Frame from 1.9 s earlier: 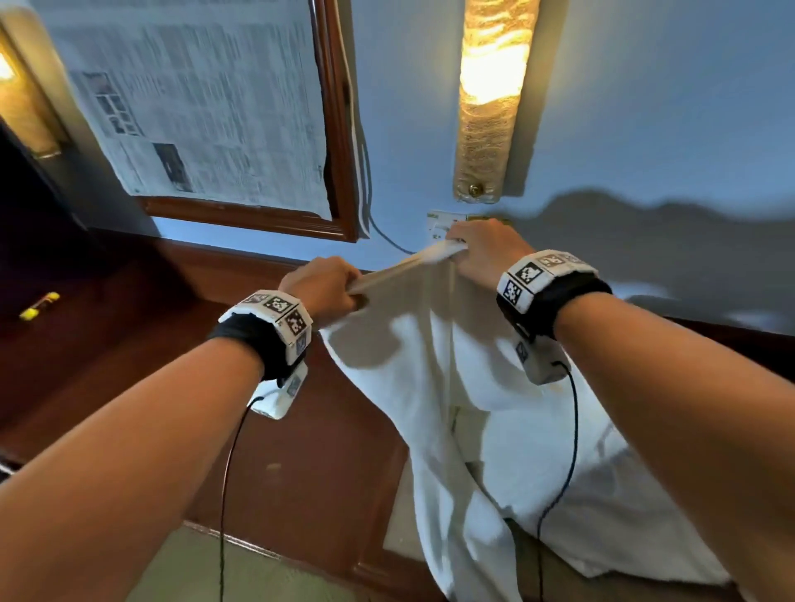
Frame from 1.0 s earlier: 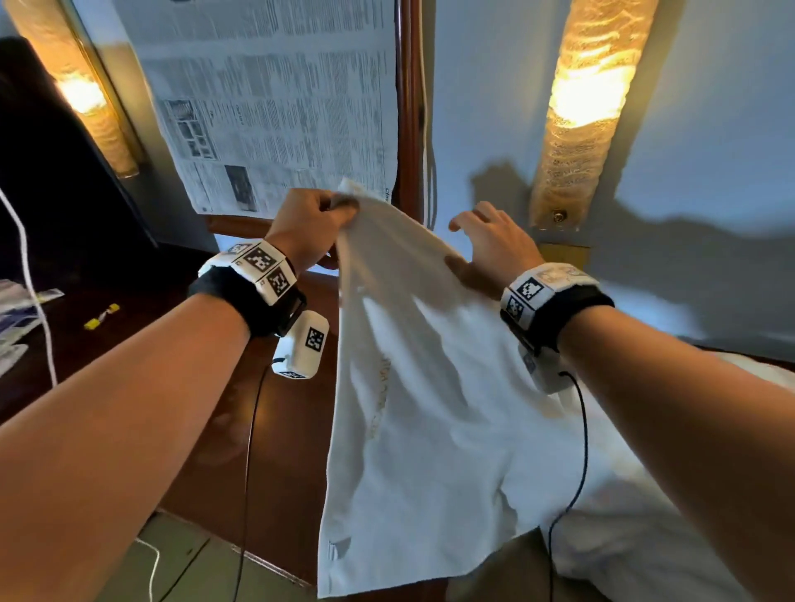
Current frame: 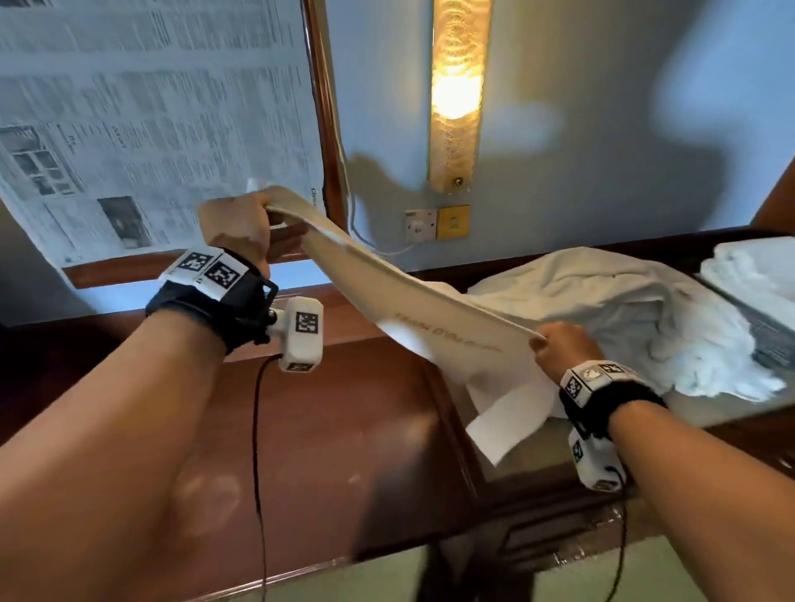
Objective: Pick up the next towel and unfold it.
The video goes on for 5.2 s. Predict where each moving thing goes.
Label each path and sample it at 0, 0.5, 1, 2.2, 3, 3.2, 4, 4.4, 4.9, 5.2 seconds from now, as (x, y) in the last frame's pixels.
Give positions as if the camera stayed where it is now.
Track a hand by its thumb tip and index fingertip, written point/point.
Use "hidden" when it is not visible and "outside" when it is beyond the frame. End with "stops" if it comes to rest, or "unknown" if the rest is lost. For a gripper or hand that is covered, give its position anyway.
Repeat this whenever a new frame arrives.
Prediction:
white towel with gold lettering: (453, 341) (494, 397) (467, 358) (336, 401) (353, 414) (350, 416) (403, 414) (441, 411) (455, 443) (362, 464)
left hand: (266, 204)/(282, 206) (469, 328)/(463, 334) (395, 297)/(398, 311) (259, 289)/(256, 321) (287, 352)/(285, 351) (278, 339)/(295, 345) (389, 266)/(398, 296) (422, 289)/(435, 312) (416, 297)/(431, 322) (267, 313)/(285, 337)
right hand: (539, 347)/(535, 358) (488, 298)/(476, 305) (536, 299)/(545, 301) (333, 301)/(356, 318) (478, 321)/(469, 324) (472, 318)/(458, 310) (449, 361)/(462, 363) (491, 319)/(473, 316) (448, 343)/(485, 344) (454, 438)/(461, 460)

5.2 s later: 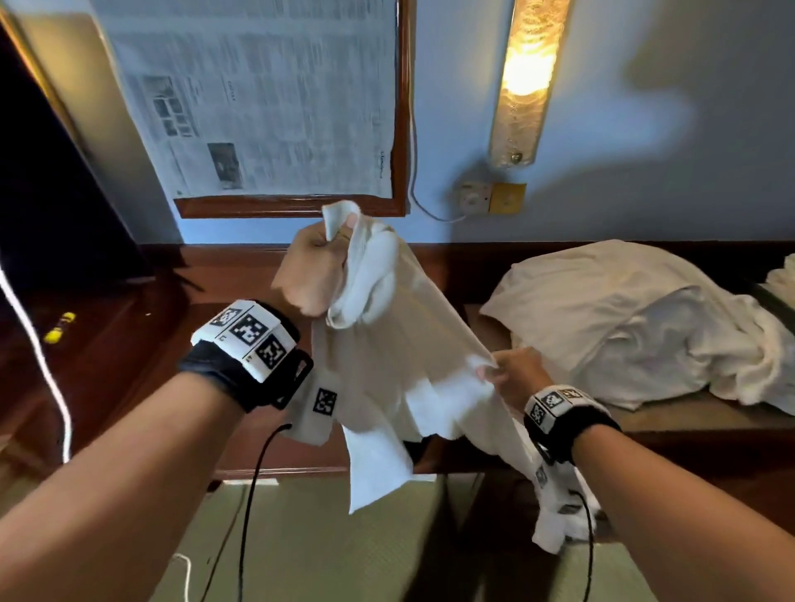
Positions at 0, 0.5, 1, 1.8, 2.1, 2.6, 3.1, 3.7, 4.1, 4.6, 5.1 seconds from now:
white towel with gold lettering: (404, 360) (293, 474) (272, 475) (243, 477) (265, 435) (298, 435) (375, 413) (377, 378) (378, 386) (304, 331) (292, 331)
left hand: (354, 223)/(366, 240) (294, 322)/(307, 333) (242, 289)/(246, 325) (228, 301)/(239, 335) (214, 277)/(227, 308) (272, 303)/(291, 303) (347, 292)/(357, 308) (342, 262)/(347, 272) (321, 242)/(328, 243) (277, 187)/(283, 181) (293, 184)/(293, 170)
right hand: (479, 368)/(483, 384) (330, 312)/(329, 314) (331, 402)/(331, 405) (307, 355)/(323, 373) (318, 415)/(329, 416) (350, 349)/(346, 355) (391, 359)/(398, 366) (483, 348)/(490, 357) (396, 225)/(391, 235) (302, 166)/(295, 160) (302, 166)/(291, 161)

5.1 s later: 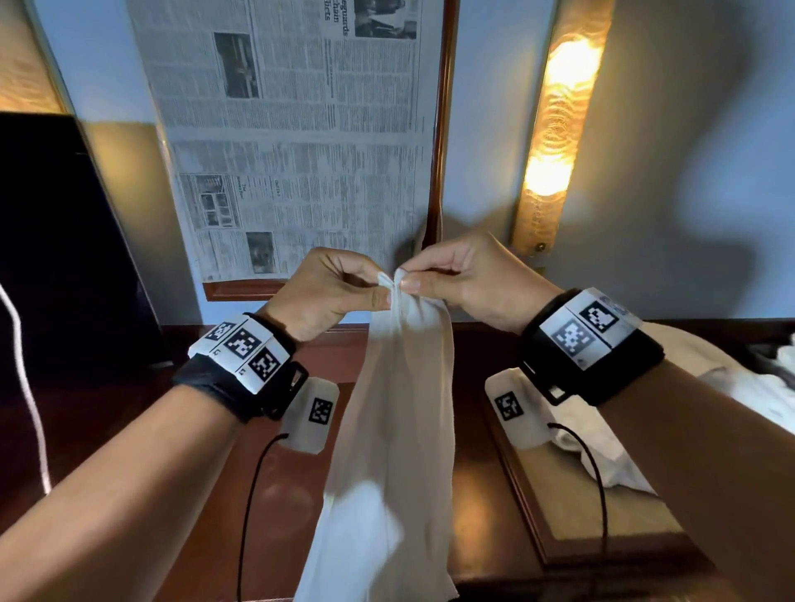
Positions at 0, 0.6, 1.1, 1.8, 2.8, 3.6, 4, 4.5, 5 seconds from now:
white towel with gold lettering: (397, 459) (425, 503) (466, 515) (420, 510) (423, 552) (399, 534) (408, 554) (409, 522) (459, 431)
left hand: (394, 299)/(398, 288) (401, 366)/(407, 361) (443, 347)/(454, 354) (341, 349)/(354, 353) (435, 392)/(427, 404) (332, 348)/(336, 365) (425, 392)/(433, 405) (403, 356)/(405, 361) (425, 344)/(424, 352)
right hand: (404, 283)/(394, 278) (410, 336)/(426, 345) (464, 364)/(460, 371) (493, 469)/(497, 473) (441, 416)/(459, 438) outside (452, 440)/(442, 405) (416, 351)/(425, 365) (445, 224)/(435, 226)

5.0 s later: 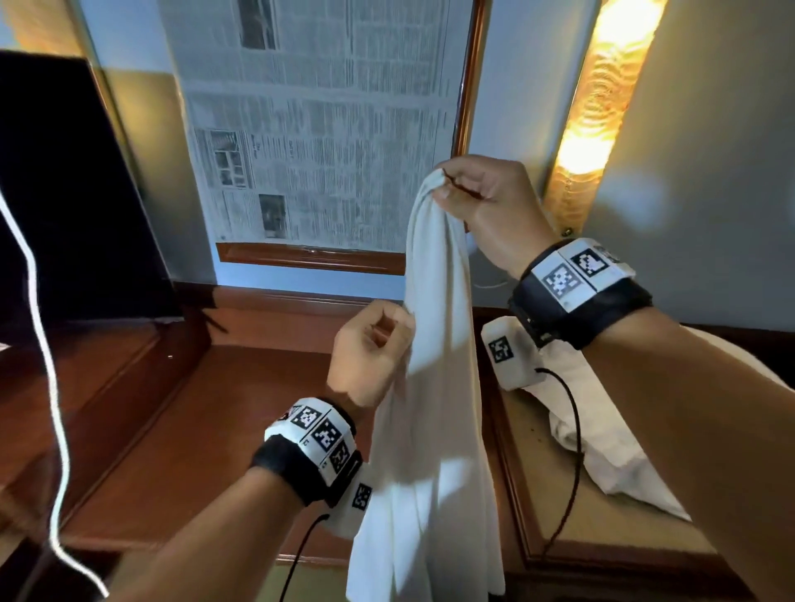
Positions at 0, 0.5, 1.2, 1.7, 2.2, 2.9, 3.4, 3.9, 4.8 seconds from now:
white towel with gold lettering: (432, 416) (437, 411) (434, 411) (436, 407) (388, 495) (386, 448) (362, 534) (328, 559) (296, 581)
left hand: (409, 321)/(407, 329) (399, 330)/(399, 332) (402, 349)/(401, 358) (385, 390)/(375, 404) (397, 343)/(376, 361) (277, 458)/(276, 463) (238, 458)/(245, 471) (202, 452)/(205, 453) (65, 506)/(99, 496)
right hand: (439, 189)/(430, 191) (481, 191)/(468, 184) (481, 203)/(473, 199) (489, 202)/(482, 195) (400, 398)/(393, 396) (437, 295)/(436, 287) (489, 409)/(492, 400) (468, 498)/(465, 495) (546, 538)/(549, 517)

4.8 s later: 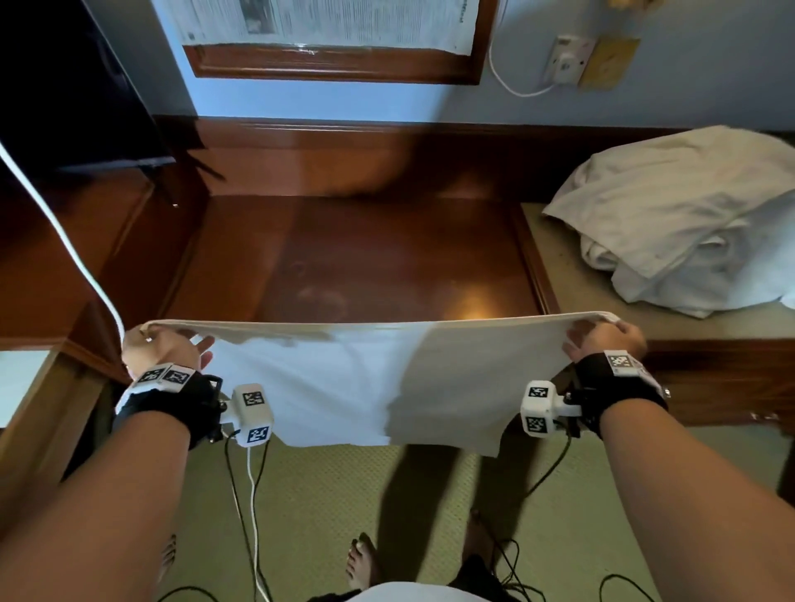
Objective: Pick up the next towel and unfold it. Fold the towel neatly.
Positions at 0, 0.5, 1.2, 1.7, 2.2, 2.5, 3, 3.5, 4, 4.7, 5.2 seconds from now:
white towel with gold lettering: (385, 379) (380, 313) (388, 314) (379, 312) (376, 300) (374, 298) (374, 301) (371, 292) (370, 287) (365, 278) (354, 279)
right hand: (601, 330)/(603, 315) (594, 229)/(587, 217) (480, 227)/(490, 221) (457, 268)/(469, 251) (449, 291)/(468, 272) (443, 269)/(460, 252) (441, 269)/(457, 251) (440, 300)/(455, 275) (439, 314)/(451, 290) (534, 345)/(541, 341) (388, 268)/(389, 268)

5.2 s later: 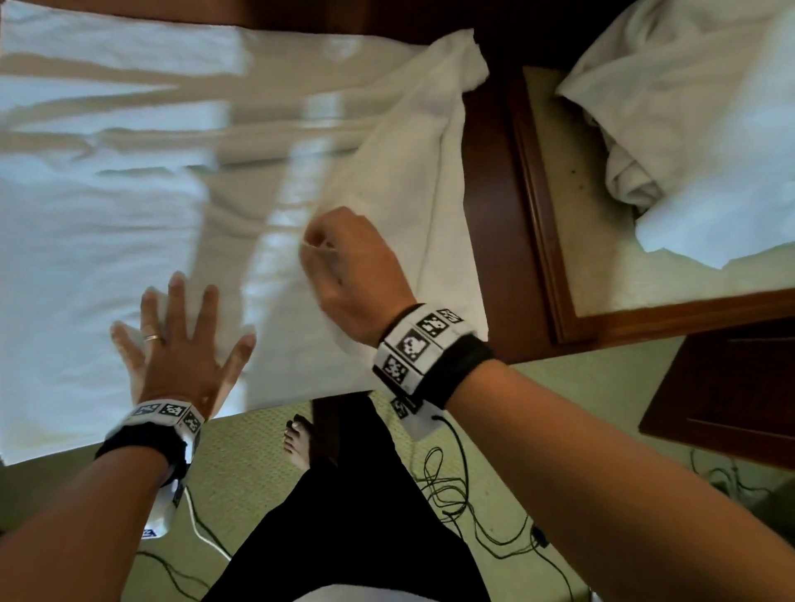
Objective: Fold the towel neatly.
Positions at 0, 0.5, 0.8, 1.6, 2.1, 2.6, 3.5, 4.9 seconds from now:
white towel with gold lettering: (248, 223) (242, 225) (249, 222) (260, 222) (263, 226) (265, 230) (257, 228) (253, 215)
left hand: (247, 338)/(211, 295) (237, 342)/(206, 306) (234, 342)/(205, 303) (212, 345)/(177, 301) (232, 358)/(221, 314) (254, 362)/(239, 315) (262, 354)/(239, 316) (322, 287)/(297, 244)
right hand: (310, 252)/(312, 249) (480, 341)/(498, 320) (467, 347)/(485, 315) (241, 302)/(239, 282) (459, 293)/(467, 306) (522, 359)/(523, 364) (477, 295)/(481, 282) (440, 219)/(441, 194)

